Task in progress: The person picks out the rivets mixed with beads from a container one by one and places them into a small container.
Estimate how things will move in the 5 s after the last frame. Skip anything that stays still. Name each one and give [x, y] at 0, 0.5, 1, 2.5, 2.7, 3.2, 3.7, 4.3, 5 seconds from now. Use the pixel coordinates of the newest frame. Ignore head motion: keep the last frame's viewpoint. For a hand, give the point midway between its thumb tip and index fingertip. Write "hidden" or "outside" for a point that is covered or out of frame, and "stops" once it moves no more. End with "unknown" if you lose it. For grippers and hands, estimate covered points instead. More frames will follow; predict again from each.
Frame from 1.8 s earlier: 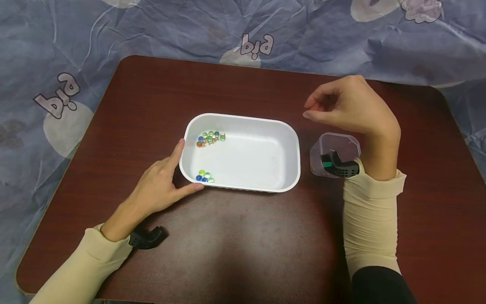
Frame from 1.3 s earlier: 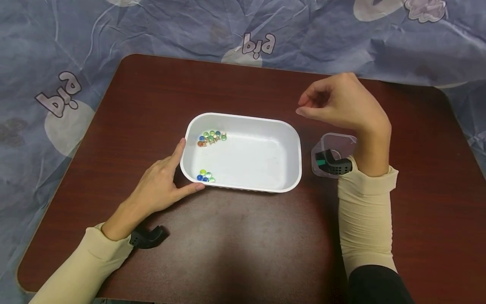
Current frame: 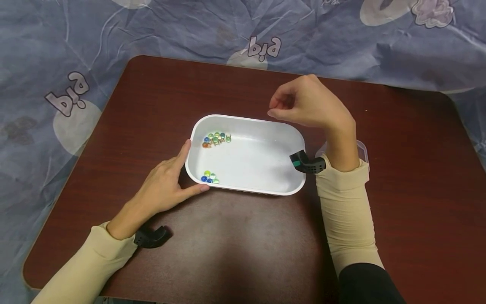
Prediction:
right hand: [280, 112] [257, 109] [242, 107] [212, 143] [215, 145] [217, 145] [218, 145] [214, 142] [221, 138]

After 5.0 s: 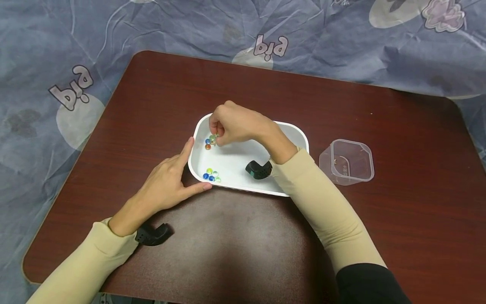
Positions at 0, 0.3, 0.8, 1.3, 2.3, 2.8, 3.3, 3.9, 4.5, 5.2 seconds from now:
small copper rivet: [216, 137] [218, 134] [225, 126] [228, 114] [261, 112] [283, 109] [302, 107] [328, 107] [342, 107] [376, 111]
right hand: [225, 137] [227, 135] [235, 128] [234, 119] [271, 116] [292, 112] [311, 111] [336, 112] [351, 112] [384, 115]

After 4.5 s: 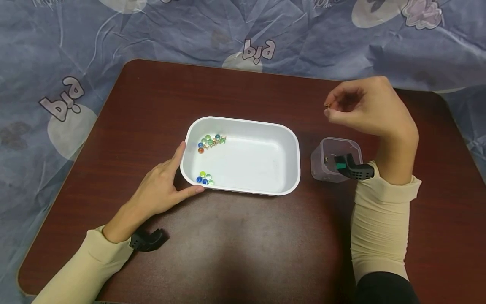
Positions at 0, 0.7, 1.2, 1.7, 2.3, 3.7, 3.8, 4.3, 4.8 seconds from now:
small copper rivet: [327, 106] [359, 107] [397, 109] [339, 167] stops
right hand: [336, 110] [368, 112] [402, 113] [408, 113] [402, 110] [349, 105] [346, 104] [324, 103] [304, 103]

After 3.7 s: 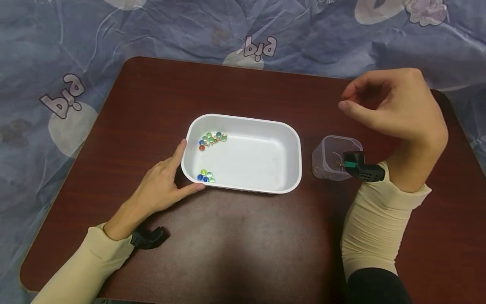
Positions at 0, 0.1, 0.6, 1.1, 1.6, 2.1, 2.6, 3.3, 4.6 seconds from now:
right hand: [352, 102] [348, 102] [326, 100] [306, 101] [289, 101] [256, 109] [237, 103] [213, 125] [216, 146]

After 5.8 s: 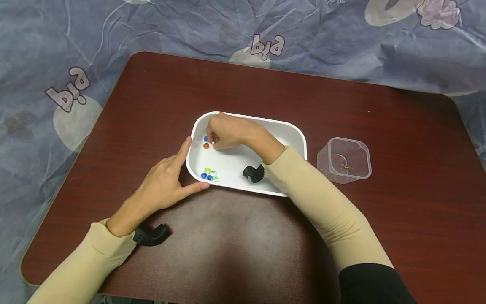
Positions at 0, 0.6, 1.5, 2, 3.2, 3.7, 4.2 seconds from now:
small copper rivet: [213, 143] [212, 143] [222, 137] [229, 134] [250, 129] [263, 126] [284, 124]
right hand: [221, 143] [219, 143] [230, 136] [236, 135] [255, 131] [268, 129] [289, 128]

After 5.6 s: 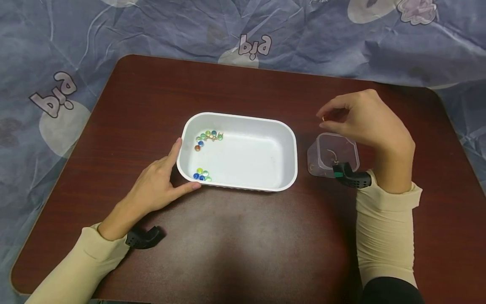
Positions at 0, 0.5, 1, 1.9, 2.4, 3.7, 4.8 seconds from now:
small copper rivet: [323, 119] [337, 122] [352, 123] [330, 151] stops
right hand: [326, 123] [341, 125] [356, 126] [362, 129] [358, 128] [320, 116] [286, 112]

